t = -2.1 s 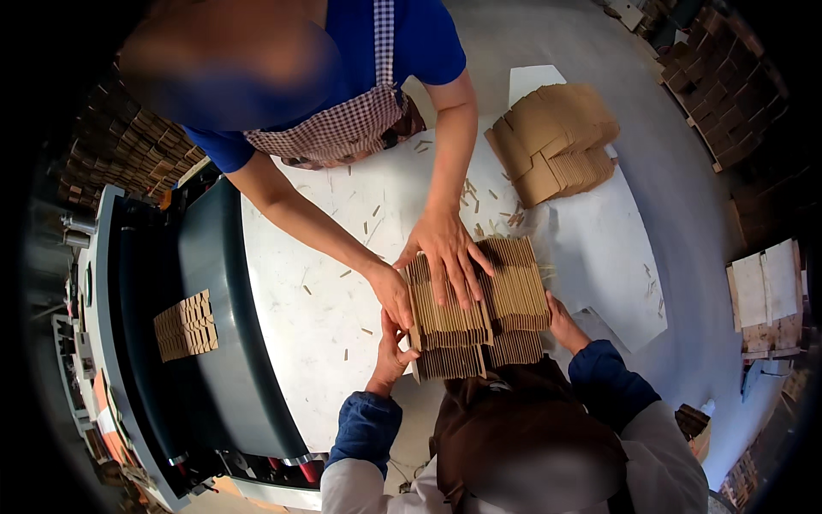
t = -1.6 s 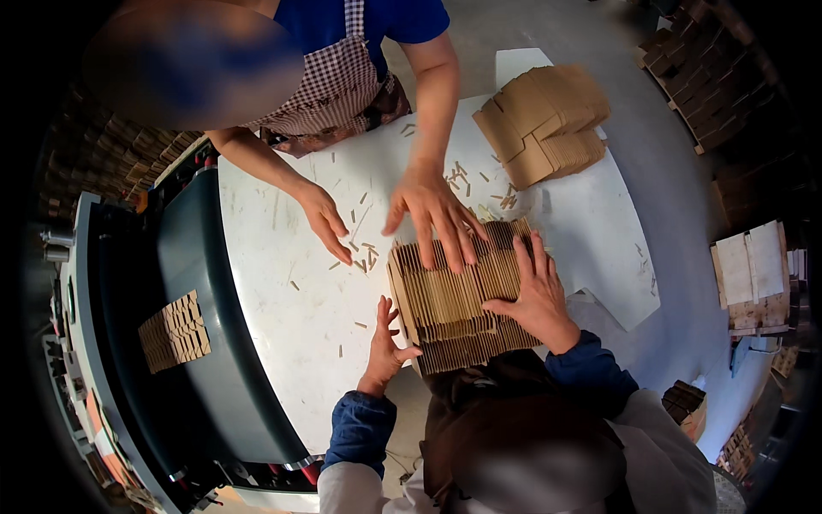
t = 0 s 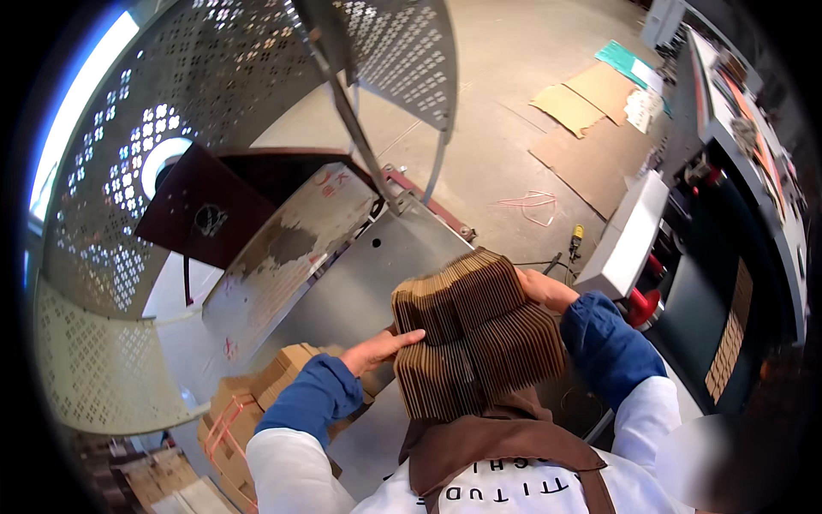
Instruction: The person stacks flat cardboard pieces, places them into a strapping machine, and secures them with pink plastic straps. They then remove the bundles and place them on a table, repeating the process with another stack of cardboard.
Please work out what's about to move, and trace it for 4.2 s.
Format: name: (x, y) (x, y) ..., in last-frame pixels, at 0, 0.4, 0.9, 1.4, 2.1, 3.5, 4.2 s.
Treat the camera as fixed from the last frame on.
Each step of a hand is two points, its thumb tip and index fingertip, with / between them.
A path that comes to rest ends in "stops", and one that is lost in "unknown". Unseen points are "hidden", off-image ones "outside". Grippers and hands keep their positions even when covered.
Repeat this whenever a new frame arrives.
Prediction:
stack of flat cardboard blanks: (475, 334) (410, 311) (370, 273) (384, 256) (376, 249) (361, 220) (360, 221)
left hand: (421, 332)/(425, 335) (361, 306)/(376, 322) (373, 320)/(337, 304) (387, 289)/(346, 281) (375, 287)/(345, 283) (353, 260)/(326, 257) (353, 263)/(326, 255)
right hand: (509, 266)/(512, 286) (422, 258)/(439, 279) (395, 220)/(394, 222) (414, 217)/(415, 221) (428, 248)/(428, 235) (410, 225)/(410, 210) (412, 229)/(409, 215)

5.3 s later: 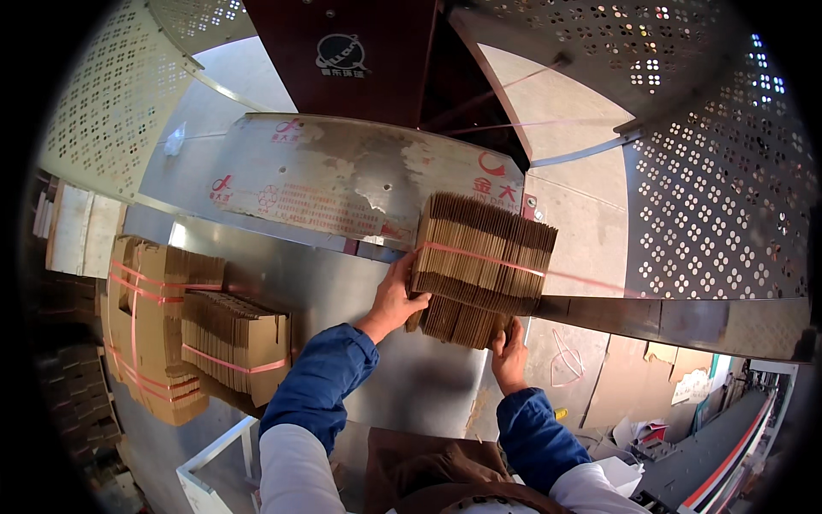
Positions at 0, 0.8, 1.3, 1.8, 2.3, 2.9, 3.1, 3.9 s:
stack of flat cardboard blanks: (482, 267) (477, 266) (470, 274) (418, 394) (445, 357) (476, 355) (469, 367) (469, 367)
pink-strapped cardboard bundle: (236, 347) (236, 347) (236, 347) (236, 347) (236, 347) (236, 347) (236, 347) (287, 332)
left hand: (426, 295)/(413, 251) (428, 293)/(414, 253) (425, 306)/(408, 267) (378, 425)/(364, 370) (386, 332)/(396, 333) (400, 323)/(405, 320) (280, 366)/(268, 343) (211, 359)/(251, 343)
right hand: (500, 332)/(515, 314) (498, 331)/(515, 314) (496, 336)/(513, 319) (473, 401)/(486, 358) (501, 379)/(523, 360) (529, 366)/(546, 346) (540, 390)/(573, 363) (240, 361)/(255, 290)

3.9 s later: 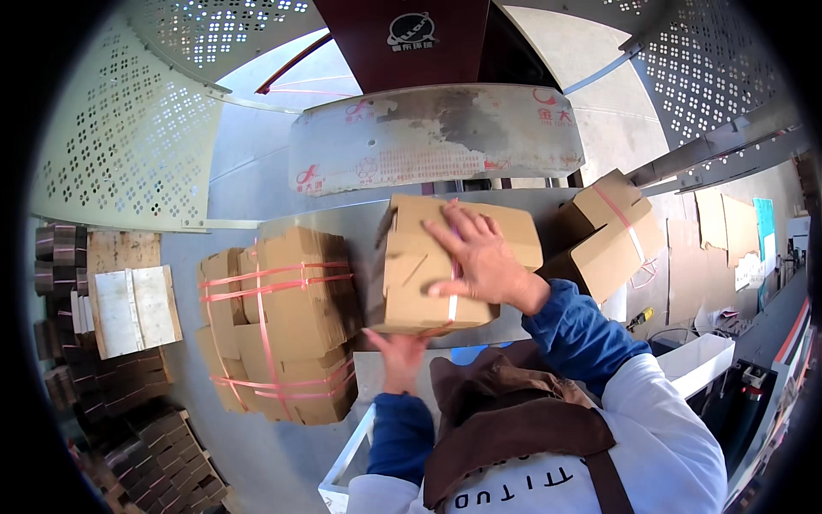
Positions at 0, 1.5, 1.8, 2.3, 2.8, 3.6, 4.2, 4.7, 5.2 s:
stack of flat cardboard blanks: (606, 236) (574, 248) (560, 228) (576, 175) (580, 170) stops
pink-strapped cardboard bundle: (452, 263) (476, 258) (468, 235) (489, 157) (486, 157) (492, 168) stops
left hand: (367, 328)/(402, 300) (436, 254)/(413, 242) (422, 253)/(417, 251) (447, 159)/(435, 160) (447, 154)/(441, 159) (444, 165)/(449, 171) stops
right hand: (432, 293)/(432, 221) (624, 262)/(635, 243) (608, 241)/(604, 236) (618, 205)/(622, 212) (559, 157)/(558, 127) (559, 198)/(555, 168) (557, 195)/(553, 166) (554, 192)/(551, 163) (554, 189)/(552, 161)

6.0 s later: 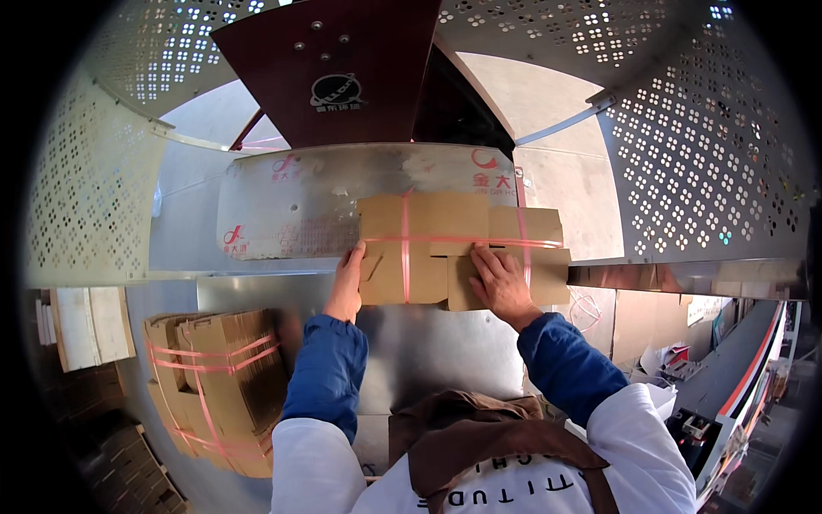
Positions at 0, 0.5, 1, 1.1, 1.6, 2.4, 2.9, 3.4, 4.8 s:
stack of flat cardboard blanks: (511, 257) (514, 283) (516, 307) (517, 305) (420, 302) (326, 391) (311, 384) (312, 380) hidden
pink-strapped cardboard bundle: (411, 248) (412, 335) (444, 381) (448, 381) (403, 388) (375, 390) (356, 384) (309, 401) hidden
left hand: (359, 243)/(366, 246) (351, 266)/(357, 270) (406, 326)/(419, 330) (418, 334)/(422, 330) (341, 414)/(356, 400) (276, 442)/(263, 439) (270, 427)/(257, 423) outside outside
right hand: (474, 281)/(475, 252) (485, 351)/(483, 332) (545, 358)/(540, 343) (551, 356)/(536, 342) (460, 332)/(445, 322) (368, 296)/(372, 298) (349, 305)/(357, 313) (201, 367)/(184, 334) outside

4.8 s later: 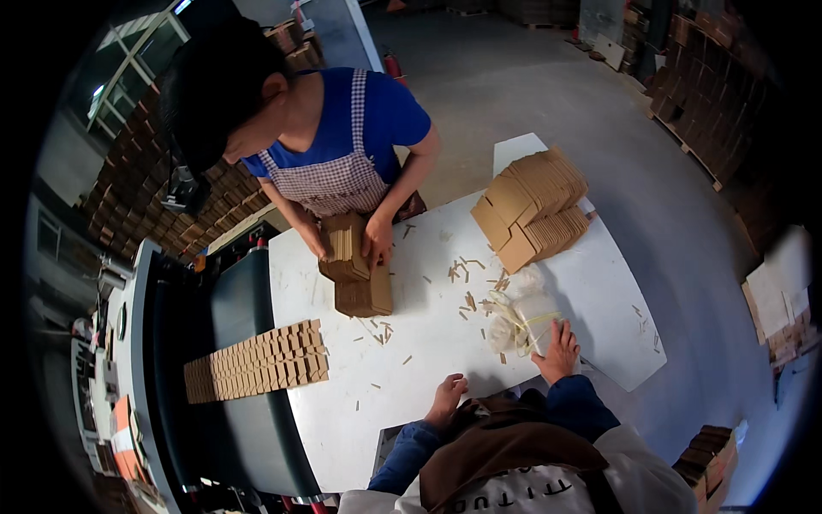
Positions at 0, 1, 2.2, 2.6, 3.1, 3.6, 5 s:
stack of flat cardboard blanks: (356, 265) (450, 354) (495, 335) (479, 347) (476, 341) (475, 347) (462, 360)
left hand: (465, 380)/(462, 375) (393, 365)/(383, 364) (468, 341)/(461, 319) (471, 365)/(452, 329) (481, 372)/(454, 325) (479, 375)/(456, 340) (442, 360)/(406, 342)
right hand: (534, 357)/(556, 322) (455, 343)/(464, 314) (510, 310)/(503, 302) (508, 332)/(501, 323) (498, 317)/(487, 317) (500, 323)/(493, 320) (454, 372)/(452, 353)

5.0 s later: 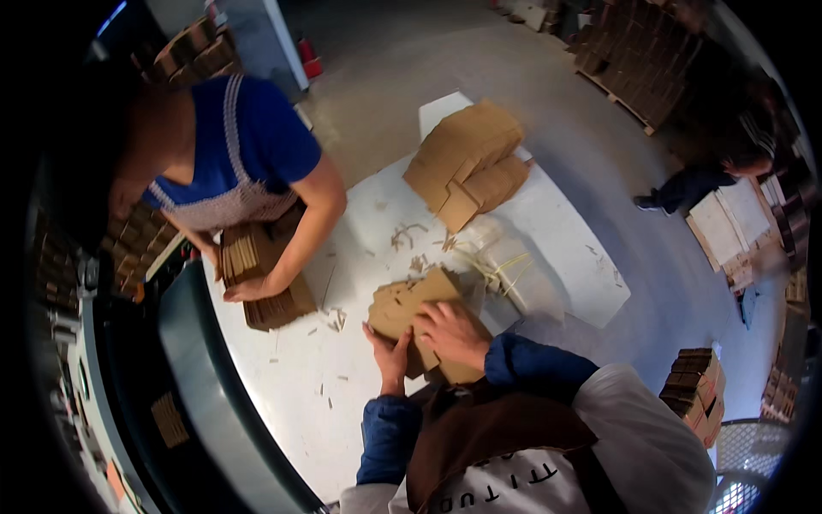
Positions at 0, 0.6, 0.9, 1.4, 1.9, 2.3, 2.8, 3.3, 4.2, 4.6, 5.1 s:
stack of flat cardboard blanks: (426, 326) (429, 322) (422, 319) (425, 326) (452, 316) (472, 308) (447, 336) (453, 317) (454, 312) (440, 310) (424, 320)
left hand: (409, 330)/(367, 321) (412, 336)/(372, 324) (420, 336)/(376, 325) (414, 336)/(380, 327) (374, 331)/(382, 323) (375, 327)/(383, 320) (388, 338)/(398, 332) (396, 337)/(405, 330) (407, 328)/(413, 316) (385, 326)/(398, 316) (357, 348)/(369, 340)
right hand: (424, 339)/(418, 320) (395, 323)/(395, 317) (393, 324)/(390, 307) (399, 326)/(394, 308) (419, 298)/(408, 293) (494, 262)/(484, 258) (496, 275)/(500, 267) (500, 277)/(499, 258) (501, 279)/(490, 279) (487, 269)/(475, 266) (466, 272)/(455, 270)

